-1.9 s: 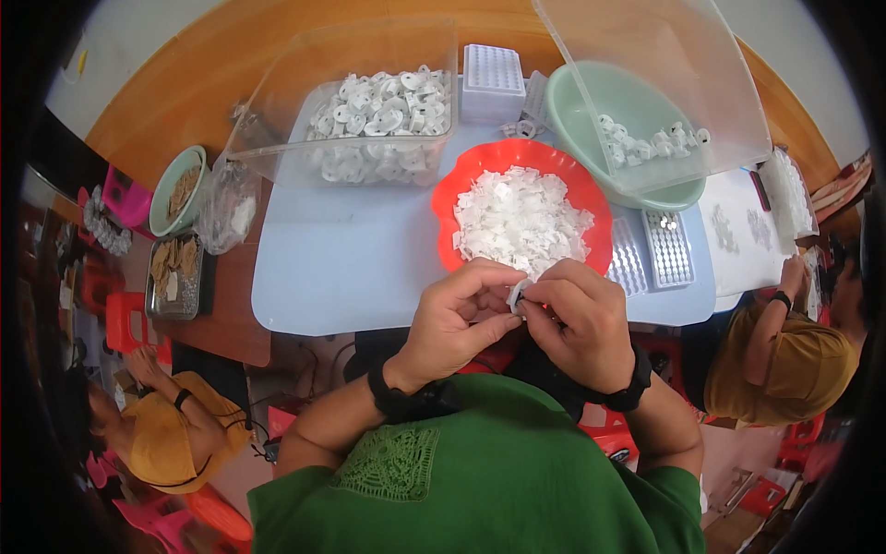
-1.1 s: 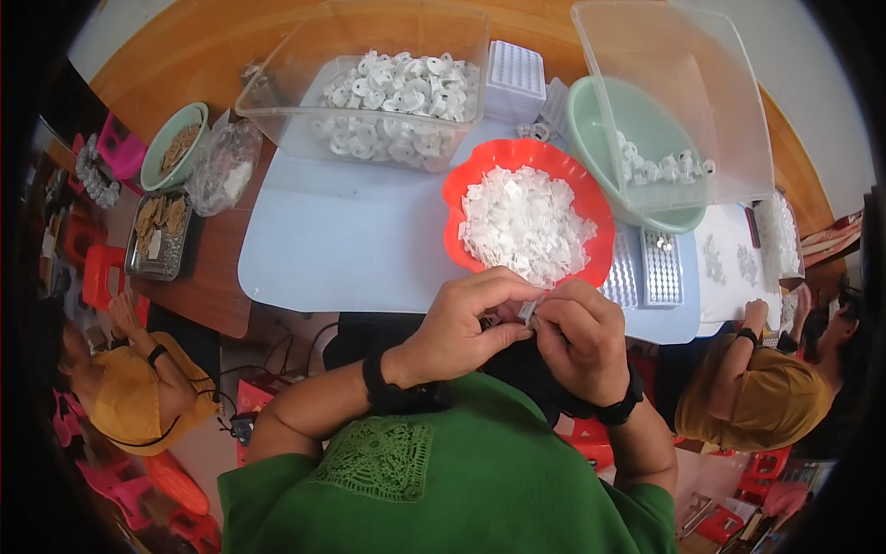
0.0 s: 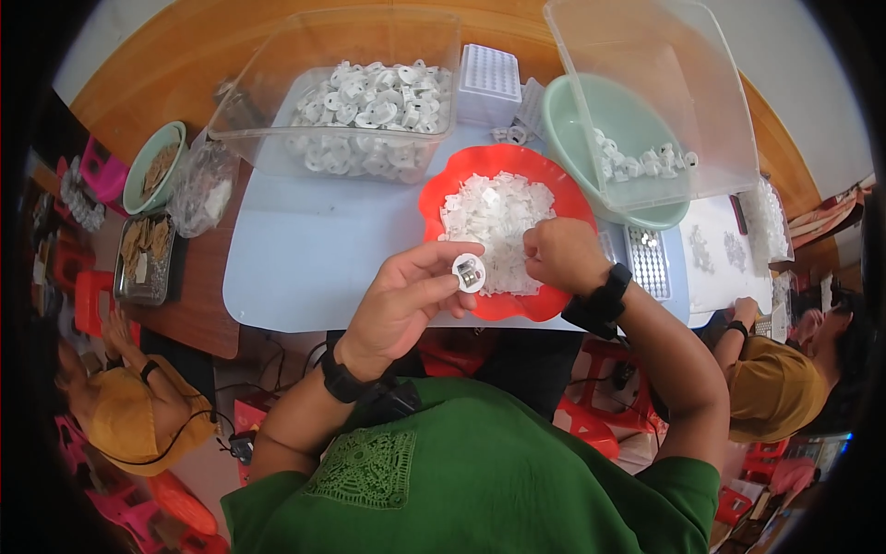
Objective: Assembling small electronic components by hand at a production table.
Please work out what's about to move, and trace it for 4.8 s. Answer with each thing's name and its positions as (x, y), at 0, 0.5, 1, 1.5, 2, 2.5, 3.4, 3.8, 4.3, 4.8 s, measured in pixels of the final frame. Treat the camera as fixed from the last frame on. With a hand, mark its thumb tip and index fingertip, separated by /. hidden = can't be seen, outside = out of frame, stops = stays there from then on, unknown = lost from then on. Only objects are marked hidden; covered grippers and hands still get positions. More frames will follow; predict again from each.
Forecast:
round white plastic housing: (468, 273) (472, 274) (488, 263) (498, 266) (510, 285) (517, 294) (503, 295) (510, 299) (512, 303) (521, 304)
flat white plastic cover: hidden hidden hidden (558, 248) (524, 286) (566, 303) (528, 303) (514, 300) (513, 303) (522, 302)
left hand: (452, 279)/(477, 249) (455, 277)/(479, 253) (470, 265)/(495, 241) (482, 272)/(504, 245) (497, 294)/(520, 258) (501, 303)/(526, 268) (484, 294)/(506, 276) (491, 297)/(513, 278) (496, 302)/(514, 284) (507, 308)/(524, 288)
right hand: (537, 263)/(541, 256) (554, 239)/(552, 240) (552, 229)/(547, 224) (572, 247)/(558, 236) (545, 298)/(535, 275) (565, 313)/(566, 300) (537, 308)/(528, 298) (530, 312)/(522, 297) (531, 312)/(523, 298) (534, 300)/(541, 283)

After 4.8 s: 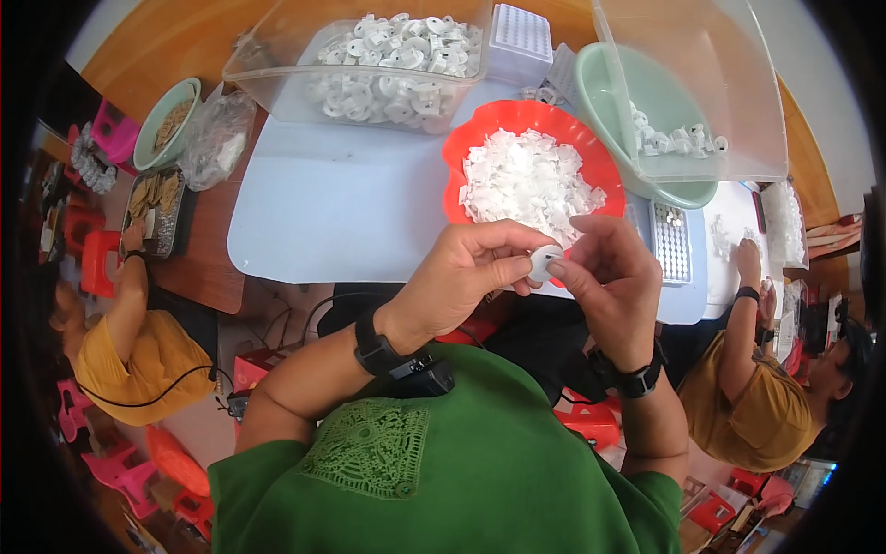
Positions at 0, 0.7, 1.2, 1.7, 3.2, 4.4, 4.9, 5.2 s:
round white plastic housing: (545, 263) (526, 244) (535, 248) (540, 247) hidden hidden hidden hidden
flat white plastic cover: (547, 262) (528, 243) (536, 247) (541, 245) hidden hidden hidden hidden
left hand: (531, 266)/(549, 247) (522, 246)/(539, 230) (531, 249)/(546, 229) (534, 242)/(546, 229) (463, 201)/(483, 186) (534, 226)/(547, 215) (533, 227)/(545, 210) (532, 222)/(551, 200)
right hand: (560, 260)/(568, 243) (542, 250)/(544, 245) (549, 254)/(551, 243) (565, 251)/(554, 244) (694, 120)/(688, 119) (684, 266)/(685, 263) (674, 229)/(668, 220) (669, 222)/(664, 217)

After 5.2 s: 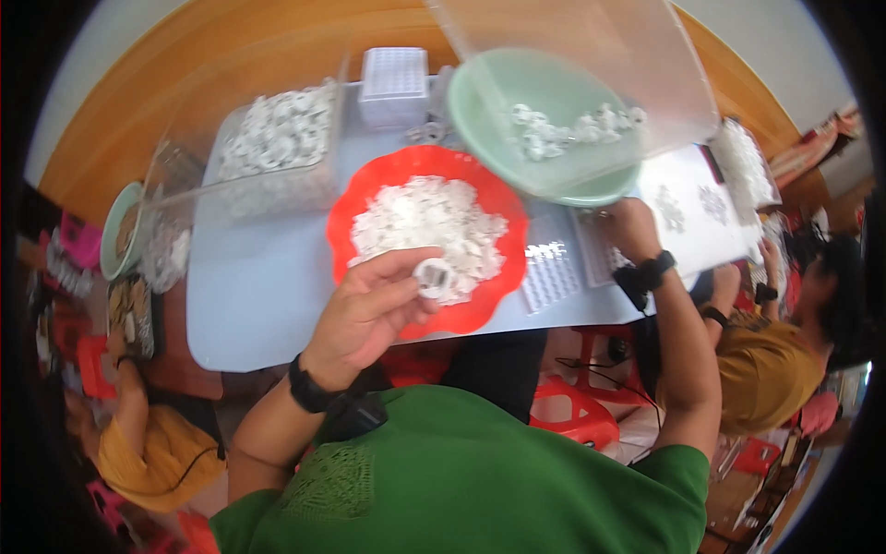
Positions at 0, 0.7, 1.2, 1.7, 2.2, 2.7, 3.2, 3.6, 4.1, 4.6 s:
round white plastic housing: (433, 278) (448, 309) (447, 332) (450, 327) (469, 314) (447, 298) (456, 302) (454, 306) (449, 298) (448, 259)
silver button battery: hidden (455, 321) (439, 339) (451, 328) (462, 318) (440, 300) (449, 307) (448, 309) hidden hidden
silver button battery: hidden hidden hidden hidden hidden hidden hidden hidden (605, 232) (573, 244)
left hand: (412, 282)/(433, 251) (428, 310)/(448, 284) (433, 336)/(453, 306) (436, 325)/(457, 300) (443, 312)/(469, 290) (425, 294)/(446, 271) (437, 303)/(457, 272) (437, 305)/(458, 275) (431, 298)/(452, 272) (430, 276)/(454, 243)
right hand: (600, 216)/(595, 212) (473, 325)/(475, 323) (463, 346)/(455, 340) (468, 352)/(455, 335) (628, 277)/(630, 266) (626, 232)/(620, 227) (612, 221)/(611, 216) (614, 220)/(612, 216) (610, 235)/(611, 229) (449, 263)/(430, 259)

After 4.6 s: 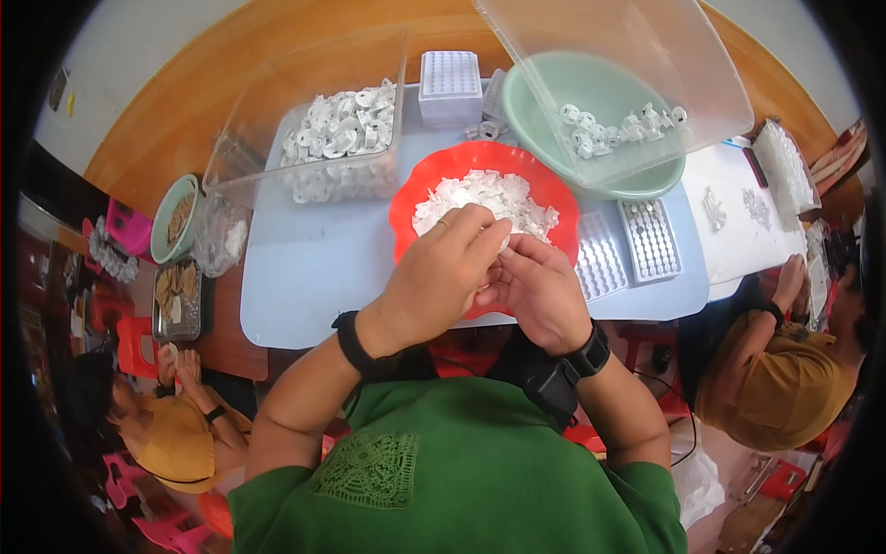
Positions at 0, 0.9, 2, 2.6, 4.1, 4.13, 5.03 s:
round white plastic housing: (503, 244) (472, 245) (477, 277) (481, 274) (489, 268) (489, 269) (492, 277)
silver button battery: hidden hidden (523, 287) (515, 293) (486, 278) stops
silver button battery: (620, 238) (524, 264) hidden hidden hidden hidden hidden
left hand: (485, 259)/(509, 227) (450, 249)/(471, 226) (456, 277)/(483, 252) (465, 278)/(484, 250) (479, 282)/(491, 251) (480, 282)/(491, 251) (481, 280)/(496, 257)
right hand: (504, 249)/(485, 245) (537, 269)/(516, 241) (529, 292)/(521, 282) (522, 299)/(524, 290) (499, 280)/(498, 275) (498, 280)/(497, 274) (507, 289)/(510, 286)

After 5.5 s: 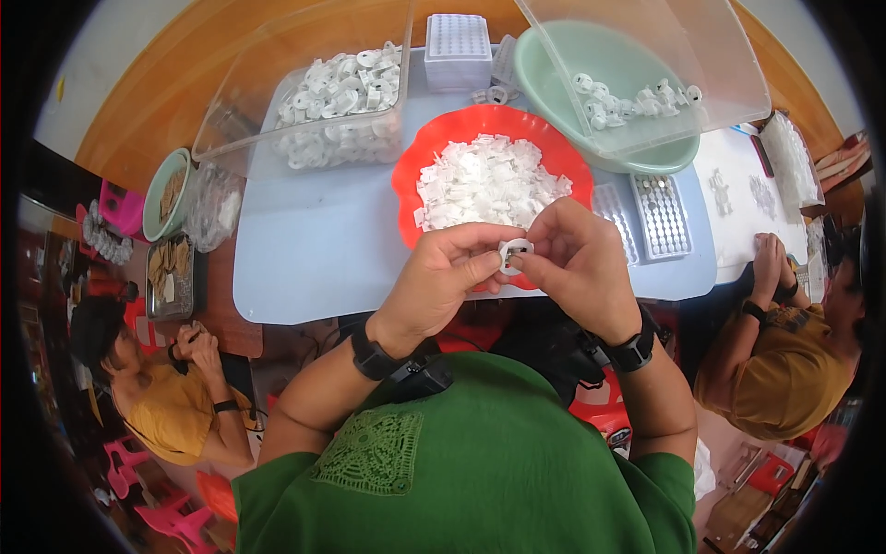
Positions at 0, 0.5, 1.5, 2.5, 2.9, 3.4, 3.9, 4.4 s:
round white plastic housing: (516, 256) (520, 265) (491, 211) (502, 237) (510, 250) (489, 230) (494, 233) (504, 253)
silver button battery: (509, 258) (513, 269) hidden hidden hidden (485, 234) (492, 245) (499, 258)
silver button battery: hidden (564, 272) (501, 227) (499, 241) (511, 247) (487, 229) (493, 240) (500, 252)
left hand: (500, 257)/(518, 234) (503, 263)/(524, 239) (488, 227)/(496, 194) (492, 240)/(509, 216) (500, 248)/(516, 231) (472, 217)/(497, 213) (477, 221)/(498, 213) (480, 247)/(508, 235)
right hand: (521, 261)/(537, 248) (565, 276)/(574, 267) (516, 232)/(503, 219) (520, 244)/(521, 245) (522, 253)/(530, 247) (670, 218)/(673, 213) (657, 211)/(655, 207) (573, 266)/(571, 261)

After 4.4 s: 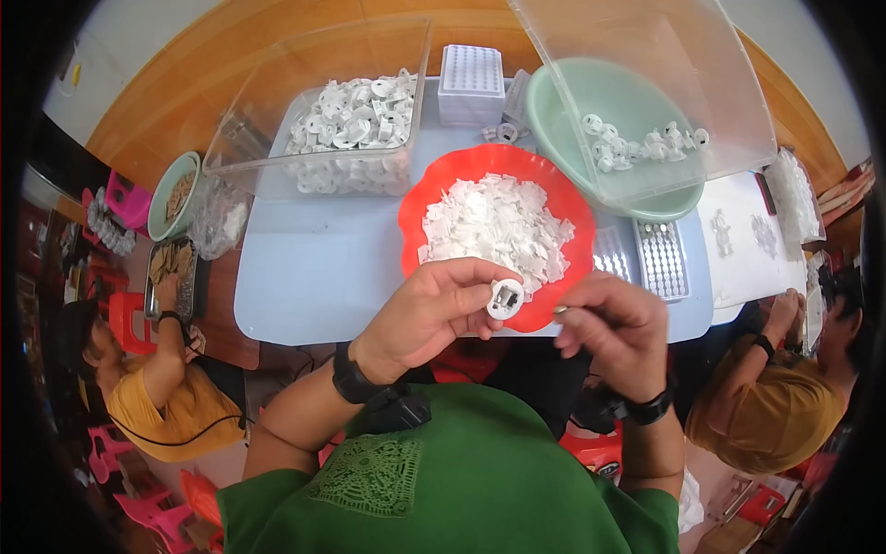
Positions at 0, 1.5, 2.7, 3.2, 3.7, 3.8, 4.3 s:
round white plastic housing: (505, 298) (505, 303) (517, 320) (517, 317) (525, 327) stops
silver button battery: (500, 302) hidden hidden (510, 322) hidden hidden hidden
silver button battery: (501, 296) hidden hidden (511, 316) hidden hidden hidden
silver button battery: (559, 310) (507, 305) (512, 316) (514, 311) hidden hidden hidden
left hand: (483, 291)/(510, 279) (489, 295)/(515, 285) (507, 320)/(524, 301) (503, 311)/(526, 290) (517, 338)/(539, 310) (519, 342)/(541, 311) (517, 351)/(538, 320)
right hand: (571, 315)/(570, 310) (520, 312)/(523, 307) (518, 322)/(537, 315) (543, 330)/(550, 318) (541, 325)/(546, 318) (542, 326)/(547, 321) (528, 346)/(542, 334)

